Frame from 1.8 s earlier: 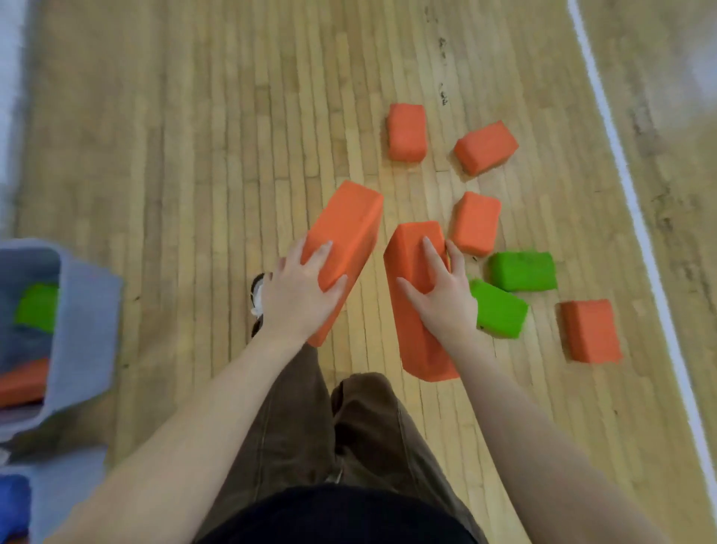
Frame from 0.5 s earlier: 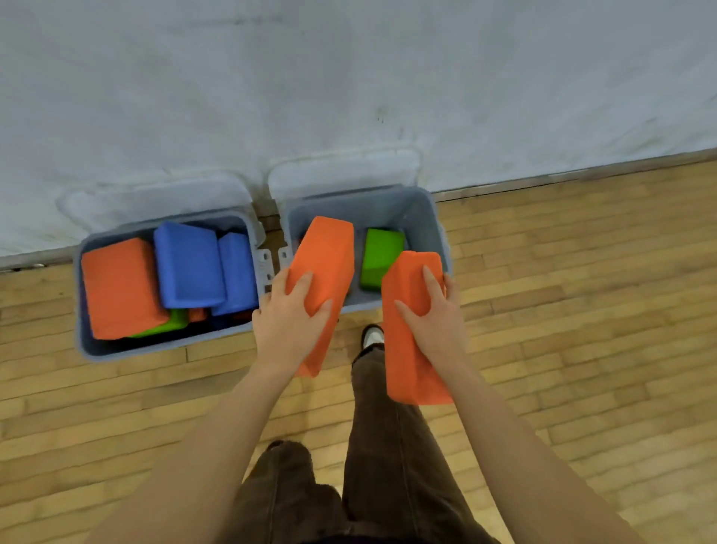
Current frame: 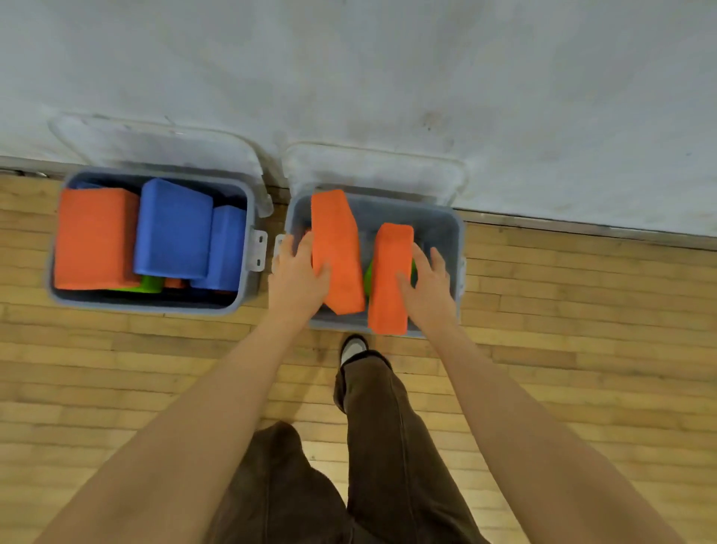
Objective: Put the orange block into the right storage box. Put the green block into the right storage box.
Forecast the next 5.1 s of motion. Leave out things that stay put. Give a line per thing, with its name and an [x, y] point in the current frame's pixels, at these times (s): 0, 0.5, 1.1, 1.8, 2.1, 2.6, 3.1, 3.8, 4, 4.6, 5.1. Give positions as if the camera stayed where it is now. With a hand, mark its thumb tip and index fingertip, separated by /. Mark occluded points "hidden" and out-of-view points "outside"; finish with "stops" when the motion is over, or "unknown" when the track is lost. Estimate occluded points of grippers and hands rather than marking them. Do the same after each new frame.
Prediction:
orange foam block: [337, 251] [350, 266] stops
orange foam block: [391, 278] [413, 279] stops
left hand: [325, 261]/[308, 235] [272, 337]/[274, 323] outside outside outside outside outside outside outside outside outside
right hand: [400, 270]/[416, 244] [397, 363]/[396, 352] outside outside outside outside outside outside outside outside outside

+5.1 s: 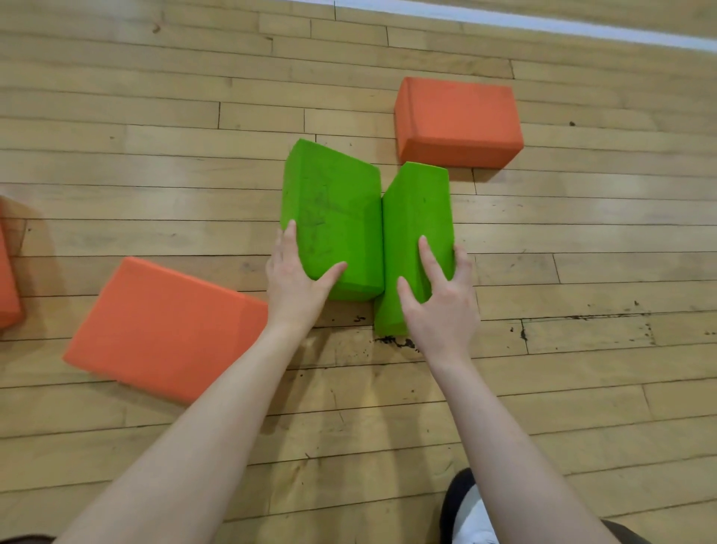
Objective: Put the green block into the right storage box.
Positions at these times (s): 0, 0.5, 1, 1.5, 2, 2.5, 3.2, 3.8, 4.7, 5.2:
green foam block: [416, 247] [406, 270] [403, 270] outside hidden hidden hidden hidden hidden hidden
green foam block: [333, 220] [331, 264] [325, 263] [477, 101] hidden hidden hidden hidden hidden hidden
left hand: [343, 261]/[292, 218] [349, 333]/[328, 293] [338, 298]/[315, 241] unknown
right hand: [402, 276]/[423, 235] [387, 309]/[417, 264] [392, 300]/[418, 254] unknown

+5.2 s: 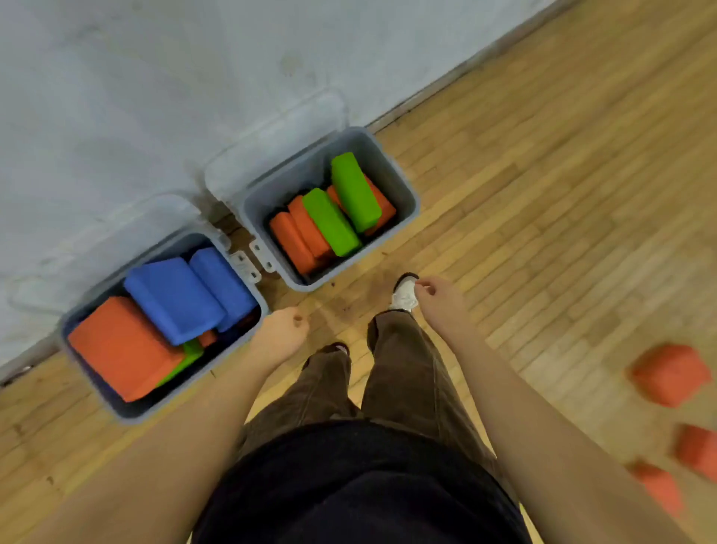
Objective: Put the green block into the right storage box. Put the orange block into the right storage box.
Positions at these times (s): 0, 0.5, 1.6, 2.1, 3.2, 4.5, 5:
orange foam block: [656, 486] [656, 486] [656, 486] [656, 486] [646, 489] outside outside
left hand: [303, 318]/[302, 317] [533, 423]/[520, 429] outside outside [657, 486]/[683, 496] outside outside
right hand: [419, 284]/[415, 282] [533, 532]/[520, 518] outside outside [666, 506]/[667, 524] outside outside

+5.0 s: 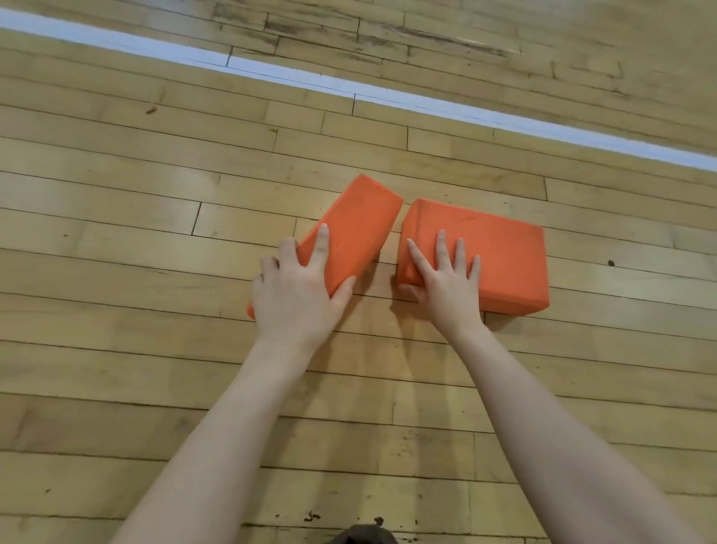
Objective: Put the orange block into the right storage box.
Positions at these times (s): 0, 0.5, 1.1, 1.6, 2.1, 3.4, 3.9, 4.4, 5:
orange foam block: [336, 245] [244, 265] [229, 281] [243, 264] outside hidden hidden hidden hidden
orange foam block: [475, 258] [373, 258] [347, 282] [350, 269] [173, 361] hidden hidden hidden hidden
left hand: [349, 278]/[317, 228] [254, 290]/[202, 240] [220, 296]/[170, 241] [234, 278]/[198, 233] unknown
right hand: [403, 288]/[411, 243] [319, 261]/[341, 213] [286, 287]/[340, 218] [287, 268]/[323, 179] unknown

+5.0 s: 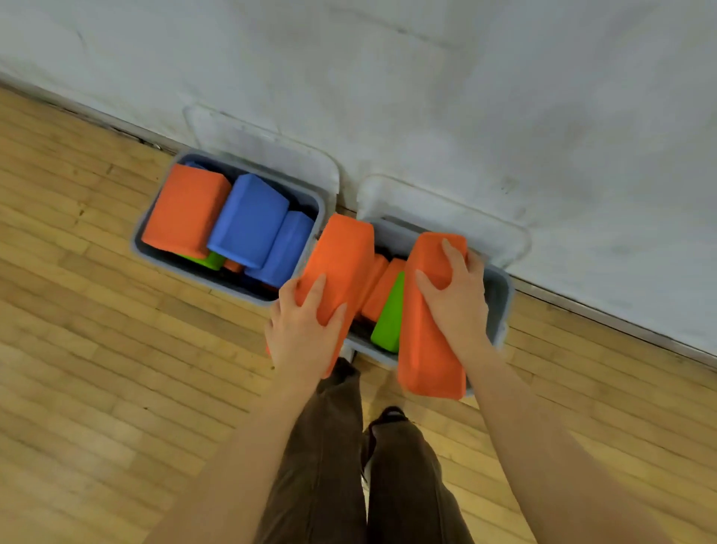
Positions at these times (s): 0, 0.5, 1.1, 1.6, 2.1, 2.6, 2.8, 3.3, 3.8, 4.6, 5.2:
orange foam block: [333, 286] [359, 262] [357, 255] [357, 255] hidden hidden hidden hidden hidden hidden hidden
orange foam block: [434, 315] [384, 279] [375, 281] [375, 281] hidden hidden hidden hidden hidden hidden hidden
left hand: [341, 306]/[320, 276] [354, 267]/[345, 254] [365, 284]/[369, 284] [371, 444]/[355, 448] outside outside outside outside outside outside outside
right hand: [424, 271]/[448, 243] [390, 251]/[407, 239] [460, 356]/[459, 354] outside outside outside outside outside outside outside outside

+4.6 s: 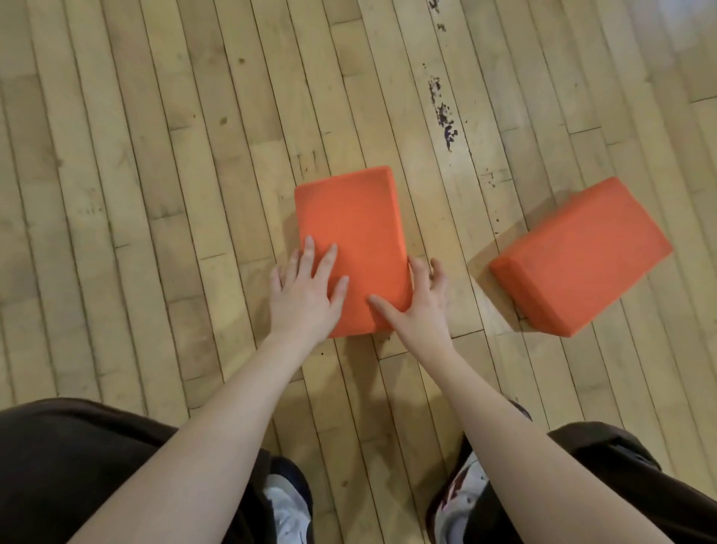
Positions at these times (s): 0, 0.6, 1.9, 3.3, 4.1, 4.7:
orange foam block: [353, 249] [404, 236] [465, 208] [523, 137] hidden hidden
orange foam block: [580, 257] [580, 257] [583, 256] [689, 163] hidden hidden
left hand: [344, 274]/[332, 240] [411, 224]/[416, 170] [495, 230]/[476, 182] [656, 134]/[544, 40] unknown
right hand: [368, 295]/[407, 257] [435, 267]/[441, 223] [520, 234]/[573, 218] outside unknown

